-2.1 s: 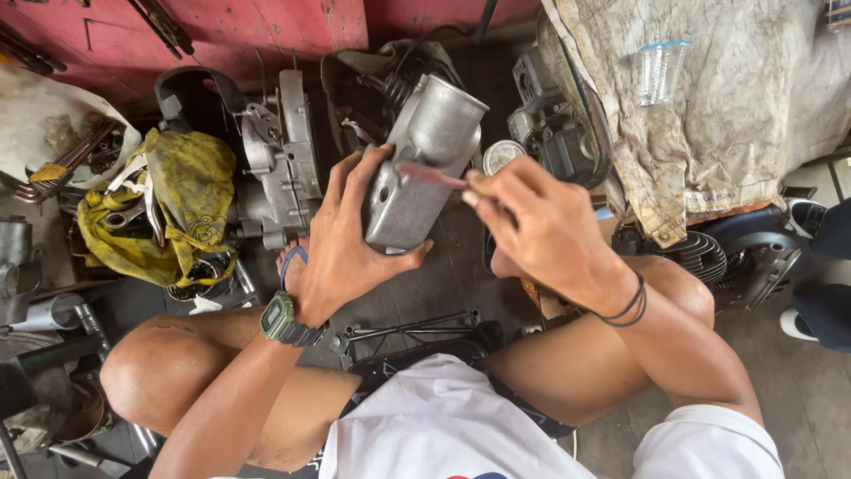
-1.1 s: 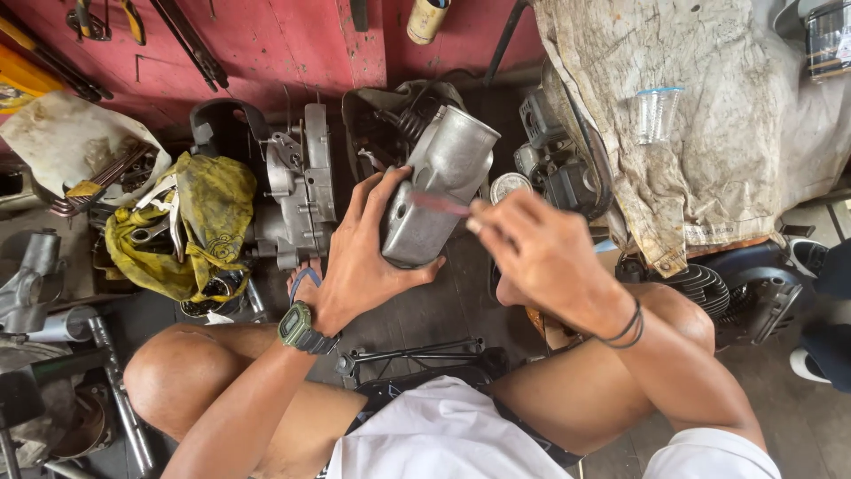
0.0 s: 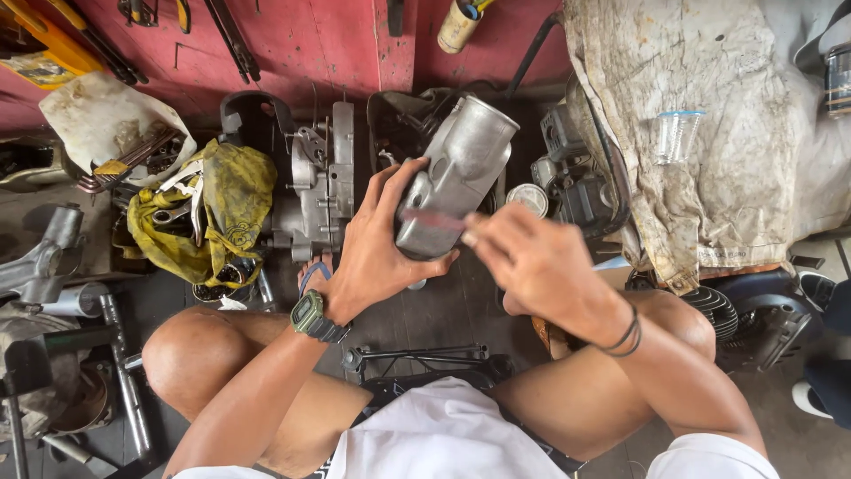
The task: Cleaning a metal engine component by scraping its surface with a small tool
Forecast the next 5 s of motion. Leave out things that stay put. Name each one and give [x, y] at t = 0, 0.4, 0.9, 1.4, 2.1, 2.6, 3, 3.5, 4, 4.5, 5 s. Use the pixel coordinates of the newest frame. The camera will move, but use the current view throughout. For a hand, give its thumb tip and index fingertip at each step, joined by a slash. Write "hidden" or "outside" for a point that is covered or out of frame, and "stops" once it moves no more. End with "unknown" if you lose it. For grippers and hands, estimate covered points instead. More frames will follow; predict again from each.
silver metal engine housing: [452, 176] [455, 176] [450, 175] [441, 169] [439, 164] [432, 161] [435, 160] [418, 160] stops
red-handled cleaning brush: [464, 226] [485, 206] [475, 218] [458, 238] [487, 205] [459, 236] [501, 197] [462, 229] [456, 231] [487, 195] [456, 229]
left hand: [459, 261]/[426, 155] [458, 261]/[428, 156] [457, 260]/[422, 153] [452, 253]/[412, 147] [449, 248]/[407, 141] [445, 250]/[402, 141] [447, 246]/[404, 140] [434, 246]/[389, 143] stops
right hand: [474, 237]/[477, 231] [492, 221]/[494, 216] [482, 227]/[485, 225] [466, 246]/[471, 247] [491, 220]/[495, 214] [467, 246]/[469, 244] [502, 206]/[505, 199] [472, 239]/[472, 234] [466, 243]/[463, 239] [485, 204]/[491, 199] [467, 236]/[466, 230]

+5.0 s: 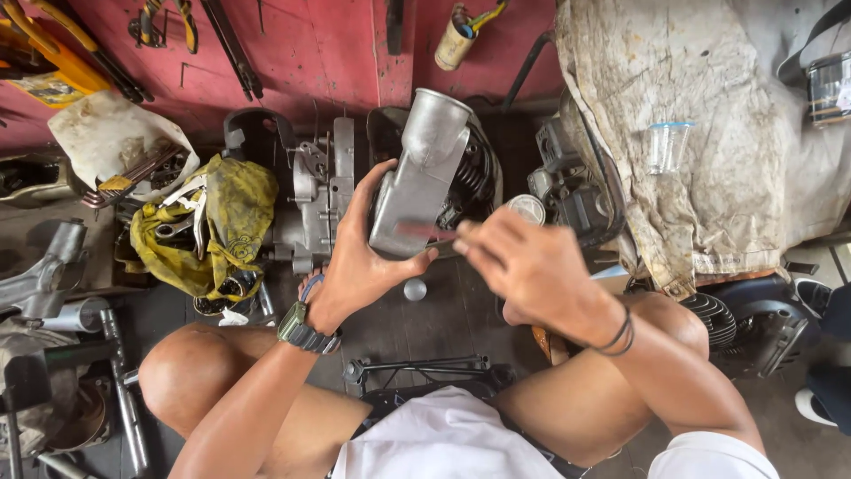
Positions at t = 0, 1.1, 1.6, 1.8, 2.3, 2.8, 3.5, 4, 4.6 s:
red-handled cleaning brush: [457, 237] [468, 226] [484, 211] [454, 250] [474, 219] [487, 204] [468, 234] [490, 210] [488, 201]
right hand: [468, 243]/[467, 237] [474, 236]/[476, 230] [490, 223]/[490, 213] [460, 258]/[459, 252] [480, 230]/[484, 227] [488, 216]/[492, 208] [476, 245]/[477, 236] [492, 222]/[498, 210] [495, 218]/[498, 204]

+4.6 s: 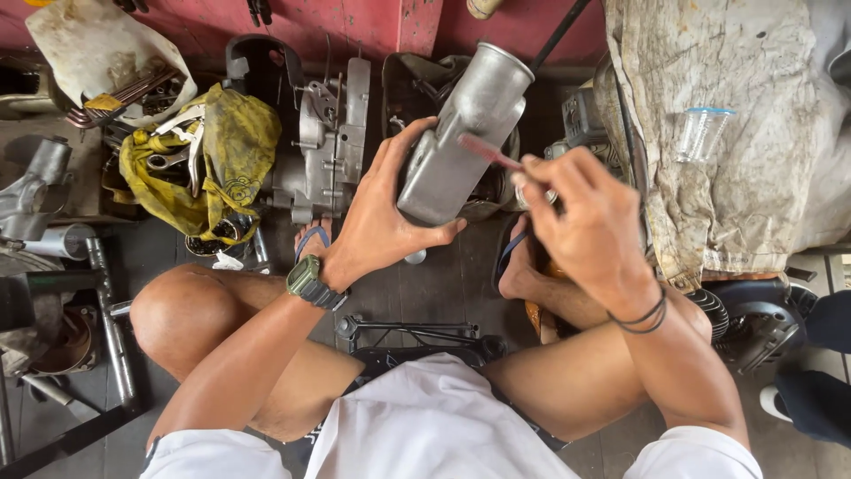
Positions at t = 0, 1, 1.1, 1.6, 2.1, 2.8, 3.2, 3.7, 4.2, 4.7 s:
red-handled cleaning brush: [519, 168] [506, 164] [499, 176] [510, 172] [511, 170] [520, 161] [500, 177] [496, 180] [490, 193] [489, 191]
left hand: [468, 226]/[435, 110] [470, 231]/[438, 119] [469, 231]/[439, 119] [469, 229]/[439, 118] [472, 230]/[443, 119] [475, 232]/[446, 120] [472, 230]/[443, 119] [471, 227]/[442, 117] [463, 225]/[439, 116] [449, 212]/[423, 100]
right hand: [524, 187]/[530, 172] [507, 180]/[516, 168] [500, 188]/[508, 179] [504, 185]/[520, 179] [509, 183]/[522, 180] [521, 175]/[534, 171] [503, 191]/[514, 188] [501, 194]/[512, 191] [495, 204]/[503, 199] [493, 209]/[503, 201]

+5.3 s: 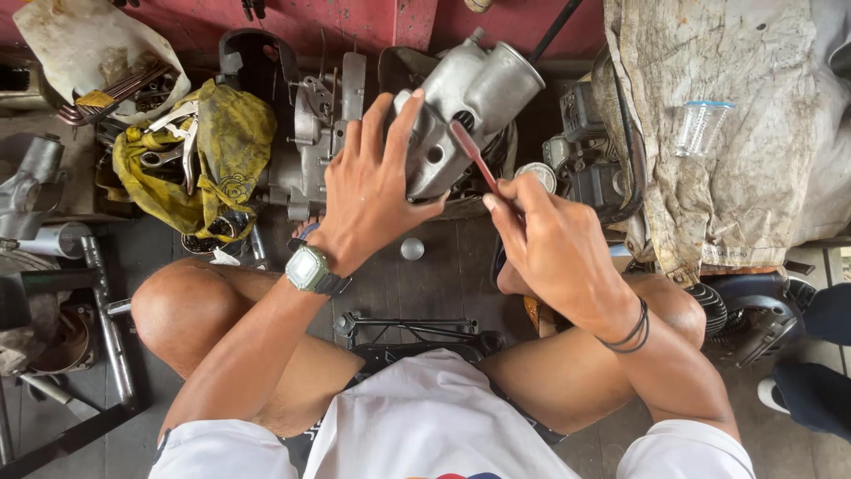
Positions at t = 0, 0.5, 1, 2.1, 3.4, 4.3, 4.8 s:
silver metal engine housing: [463, 121] [471, 127] [478, 134] [502, 187] [505, 214] stops
red-handled cleaning brush: [491, 182] [493, 184] [489, 182] [535, 183] [534, 209] [539, 206] [533, 212]
left hand: [440, 198]/[417, 95] [441, 201]/[427, 102] [448, 205]/[438, 112] [449, 254]/[469, 159] [445, 271]/[483, 187] stops
right hand: [493, 205]/[505, 196] [496, 209]/[510, 203] [492, 204]/[507, 200] [504, 201]/[536, 173] [510, 230]/[539, 202] [520, 230]/[548, 199] [512, 234]/[540, 203]

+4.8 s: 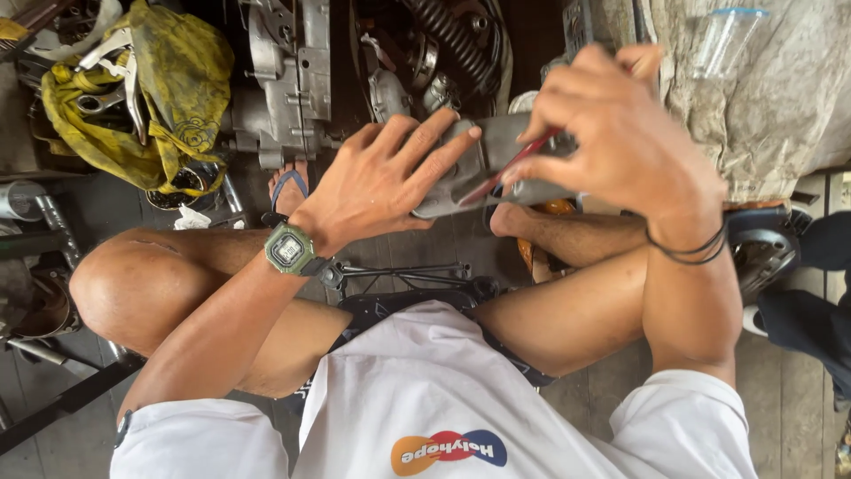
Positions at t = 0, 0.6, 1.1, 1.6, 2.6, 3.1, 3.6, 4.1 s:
silver metal engine housing: [495, 160] [492, 156] [479, 81] [523, 53] [467, 15] [500, 2] outside outside
red-handled cleaning brush: [529, 153] [558, 119] [595, 48] [687, 11] [639, 57] [545, 62] [570, 38] [570, 19]
left hand: [430, 226]/[470, 129] [432, 216]/[464, 118] [439, 166]/[418, 53] [485, 169]/[429, 17] [476, 120]/[407, 38] [487, 108]/[424, 25] [482, 94]/[415, 15] [467, 76]/[404, 1]
right hand: [505, 180]/[538, 143] [527, 152]/[573, 112] [581, 65]/outside [587, 19]/outside outside/[632, 40] [575, 4]/outside outside outside

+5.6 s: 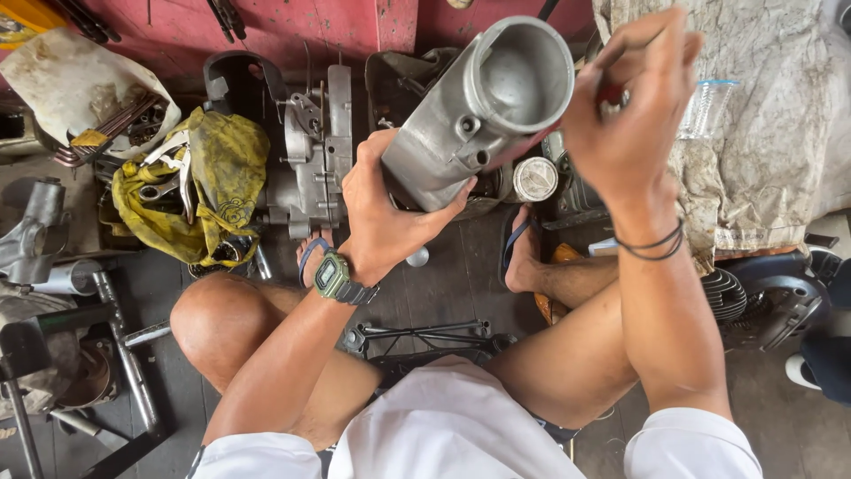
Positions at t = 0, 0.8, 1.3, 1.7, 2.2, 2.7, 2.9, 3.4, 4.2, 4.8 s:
silver metal engine housing: [472, 117] [483, 132] [475, 133] [465, 115] [466, 118] [464, 116] [467, 119] [466, 121] [462, 97] [453, 92]
red-handled cleaning brush: [565, 121] [587, 124] [523, 164] [557, 131] [530, 155] [544, 141] [565, 124] [521, 162] [491, 168] [502, 154]
left hand: [467, 184]/[403, 137] [472, 193]/[421, 141] [485, 196]/[413, 145] [477, 187]/[403, 142] [473, 193]/[403, 141] [476, 189]/[405, 139] [478, 191]/[405, 143] [480, 193]/[408, 145] [461, 165]/[407, 131] [445, 177]/[396, 121]
right hand: [597, 70]/[605, 53] [543, 69]/[597, 72] [507, 120]/[558, 108] [595, 77]/[600, 63] [558, 99]/[564, 93] [580, 91]/[582, 88] [600, 70]/[604, 63] [553, 115]/[562, 100] [520, 124]/[530, 115] [535, 104]/[541, 98]

